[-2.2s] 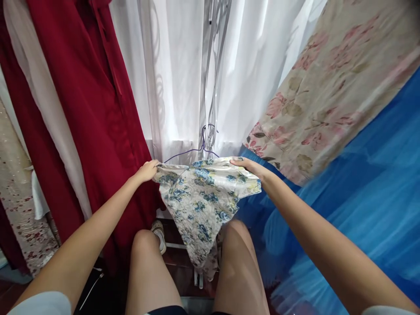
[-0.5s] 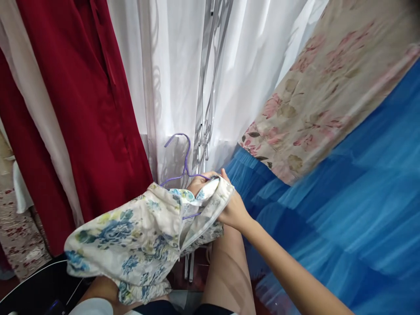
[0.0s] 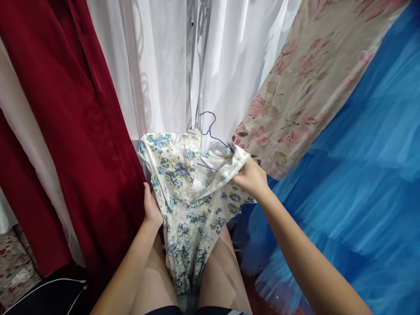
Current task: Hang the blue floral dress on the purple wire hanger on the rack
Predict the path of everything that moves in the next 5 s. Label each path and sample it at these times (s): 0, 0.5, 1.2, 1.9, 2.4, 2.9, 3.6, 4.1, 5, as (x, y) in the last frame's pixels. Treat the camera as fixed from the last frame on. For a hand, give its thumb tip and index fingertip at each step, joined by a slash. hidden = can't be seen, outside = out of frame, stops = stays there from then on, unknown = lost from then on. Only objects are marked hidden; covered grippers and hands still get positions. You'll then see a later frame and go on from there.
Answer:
blue floral dress: (189, 208) (185, 199) (182, 218) (191, 213) (178, 219) (182, 210) (184, 207) (197, 219) (185, 210)
purple wire hanger: (209, 143) (200, 144) (200, 163) stops
left hand: (152, 183)/(168, 179) (172, 205)/(167, 197) (171, 235)/(168, 223) (184, 240)/(190, 237) (161, 237)/(158, 231) (193, 261)/(194, 261) (192, 249)/(189, 253) (202, 178)/(206, 177) (140, 170)/(143, 176)
right hand: (229, 172)/(231, 151) (227, 173)/(224, 151) (214, 214)/(209, 214) (192, 253)/(196, 261) (199, 256)/(206, 263) (191, 260)/(196, 269) (203, 171)/(204, 179) (206, 182)/(211, 189) (196, 207)/(200, 213)

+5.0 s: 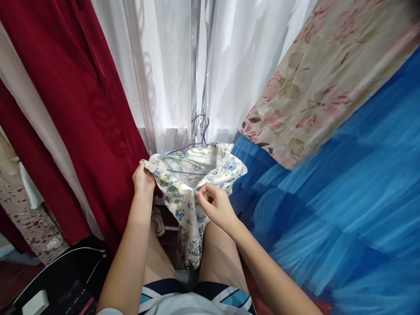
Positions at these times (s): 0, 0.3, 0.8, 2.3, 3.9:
blue floral dress: (187, 197) (192, 199) (191, 205) (188, 247) (181, 229)
left hand: (144, 158)/(147, 163) (150, 160)/(151, 163) (157, 169)/(160, 171) (197, 203)/(198, 205) (175, 206)/(177, 207)
right hand: (198, 195)/(202, 200) (203, 196)/(206, 202) (200, 197)/(203, 204) (196, 227)/(199, 237) (208, 213)/(218, 214)

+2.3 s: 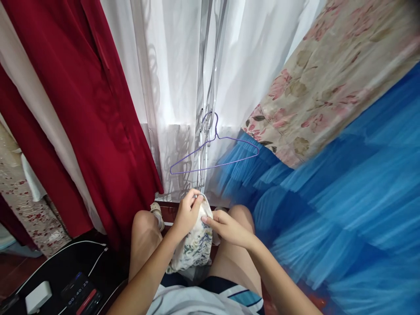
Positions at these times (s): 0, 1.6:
blue floral dress: (194, 241) (187, 223)
left hand: (203, 198)/(204, 201) (181, 200)/(182, 201)
right hand: (202, 221)/(204, 231) (213, 208)/(222, 210)

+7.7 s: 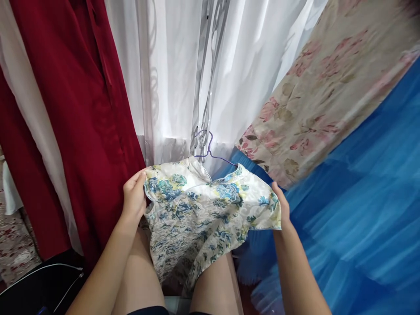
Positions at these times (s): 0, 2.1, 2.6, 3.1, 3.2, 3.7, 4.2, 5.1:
blue floral dress: (197, 217) hidden (177, 222) (174, 220) (174, 219) (183, 237) (187, 215) (187, 215)
right hand: (269, 182)/(254, 183) (211, 242)/(204, 241) (188, 217)/(192, 221) (184, 217)/(189, 219) (185, 215)/(187, 218) (198, 233)/(198, 233) (201, 197)/(198, 198) (196, 175)/(196, 178)

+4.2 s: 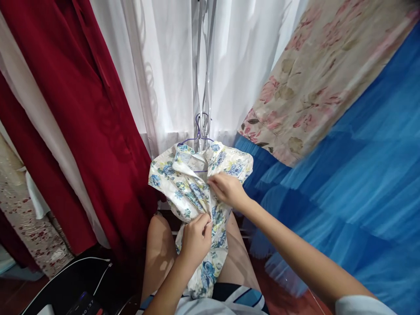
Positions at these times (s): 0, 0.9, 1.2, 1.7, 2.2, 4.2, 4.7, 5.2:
blue floral dress: (200, 199) (201, 199) (196, 181) (213, 197) (232, 234) (203, 195) (144, 240) (202, 198)
purple wire hanger: (198, 141) (198, 141) (198, 141) (198, 141) (198, 141) (181, 137) (161, 176) (222, 133)
left hand: (208, 224)/(211, 232) (199, 152)/(201, 154) (148, 153)/(150, 153) (199, 181)/(200, 183) (222, 215)/(226, 218) (168, 153)/(171, 150) unknown
right hand: (211, 182)/(208, 184) (203, 163)/(204, 166) (206, 176)/(208, 179) (220, 207)/(222, 205) (232, 207)/(231, 209) (236, 139)/(232, 143) (208, 200)/(205, 165) (244, 168)/(249, 150)

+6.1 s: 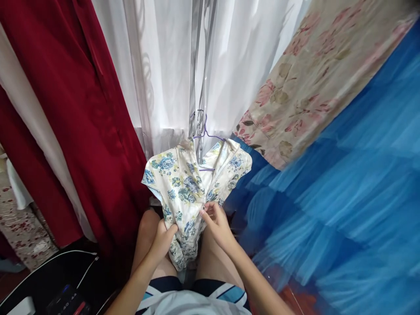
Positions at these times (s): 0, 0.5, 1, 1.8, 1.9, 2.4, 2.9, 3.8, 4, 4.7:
blue floral dress: (190, 192) (193, 191) (193, 198) (198, 188) (197, 189) (199, 189) (199, 188) (199, 189) (198, 190) (195, 190)
left hand: (180, 226)/(181, 221) (186, 235)/(186, 228) unknown
right hand: (205, 212)/(207, 209) (210, 213)/(210, 218) (206, 223)/(210, 233) (194, 233)/(202, 244) (194, 234)/(201, 244) (200, 231)/(201, 240) (201, 228)/(199, 234) (205, 216)/(202, 220) (207, 208)/(204, 212) (207, 181)/(206, 184)

